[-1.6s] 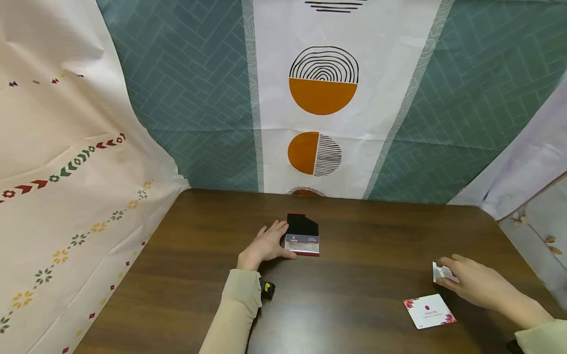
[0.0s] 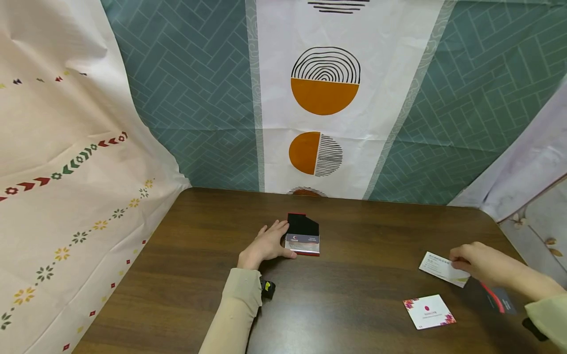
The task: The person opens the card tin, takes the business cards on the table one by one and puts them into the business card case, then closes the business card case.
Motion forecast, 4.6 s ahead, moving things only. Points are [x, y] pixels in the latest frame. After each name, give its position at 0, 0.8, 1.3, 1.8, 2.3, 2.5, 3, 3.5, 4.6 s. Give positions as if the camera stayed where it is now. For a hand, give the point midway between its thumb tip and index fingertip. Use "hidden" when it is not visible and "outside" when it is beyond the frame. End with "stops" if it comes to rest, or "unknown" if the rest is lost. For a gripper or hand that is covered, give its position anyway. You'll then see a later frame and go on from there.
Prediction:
white business card with yellow corner: [445, 269] [367, 224] [331, 226] [310, 226] [302, 229] [303, 230] [302, 234] [302, 237] [300, 240]
right hand: [452, 269] [373, 222] [336, 222] [314, 223] [305, 226] [306, 227] [307, 231] [306, 236] [307, 240]

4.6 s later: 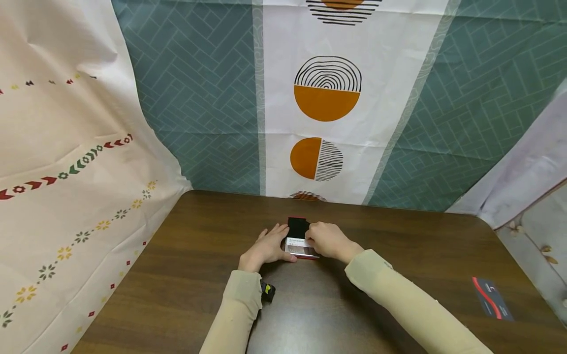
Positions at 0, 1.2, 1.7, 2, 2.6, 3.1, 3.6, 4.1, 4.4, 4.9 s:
white business card with pink flowers: [424, 317] [424, 317] [424, 317] [429, 318] [429, 320] [430, 321] [418, 300] [377, 268] [351, 258] [320, 240]
right hand: [307, 244] [395, 273] [421, 291] [434, 308] [438, 319] [441, 317] [434, 301] [390, 268] [363, 255] [329, 235]

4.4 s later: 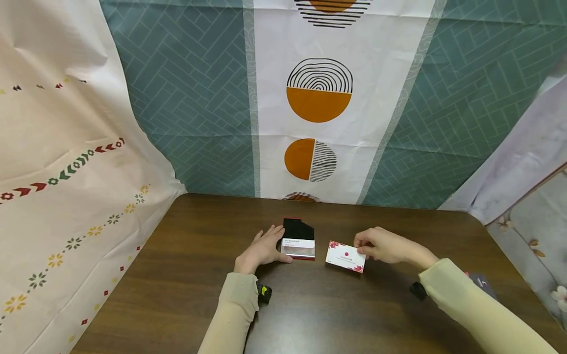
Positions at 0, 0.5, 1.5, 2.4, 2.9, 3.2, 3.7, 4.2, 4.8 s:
white business card with pink flowers: [346, 257] [315, 239] [301, 231] [299, 240] stops
right hand: [358, 254] [324, 235] [309, 227] [305, 237] [304, 241] [304, 243] [304, 243] [320, 234] [376, 228]

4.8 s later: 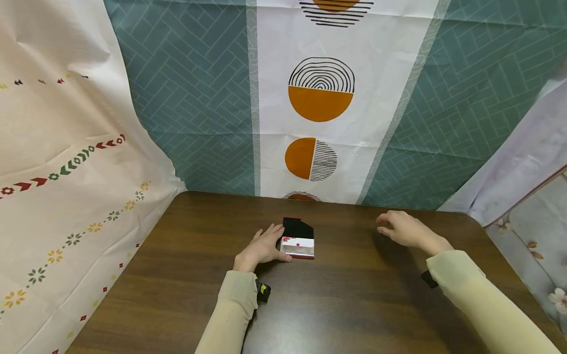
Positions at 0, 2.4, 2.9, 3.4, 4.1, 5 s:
dark gray business card with red stripe: hidden [477, 285] [428, 249] [378, 236] [324, 225] [300, 230]
right hand: [376, 228] [475, 272] [427, 241] [378, 227] [325, 217] [303, 224]

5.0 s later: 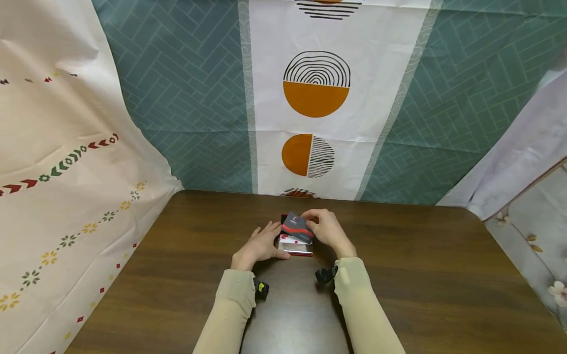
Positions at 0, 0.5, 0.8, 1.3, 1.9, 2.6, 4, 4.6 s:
dark gray business card with red stripe: [298, 228] [295, 232] [294, 235] [295, 238] stops
right hand: [301, 221] [297, 225] [296, 227] [296, 231] [294, 236] [294, 232] [306, 238] [307, 238]

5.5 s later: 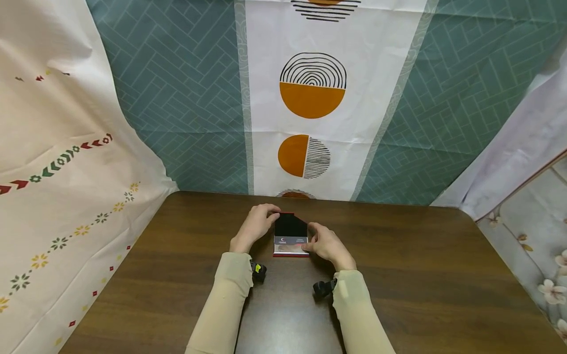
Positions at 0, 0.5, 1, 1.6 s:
left hand: [277, 214] [279, 224] [279, 238] unknown

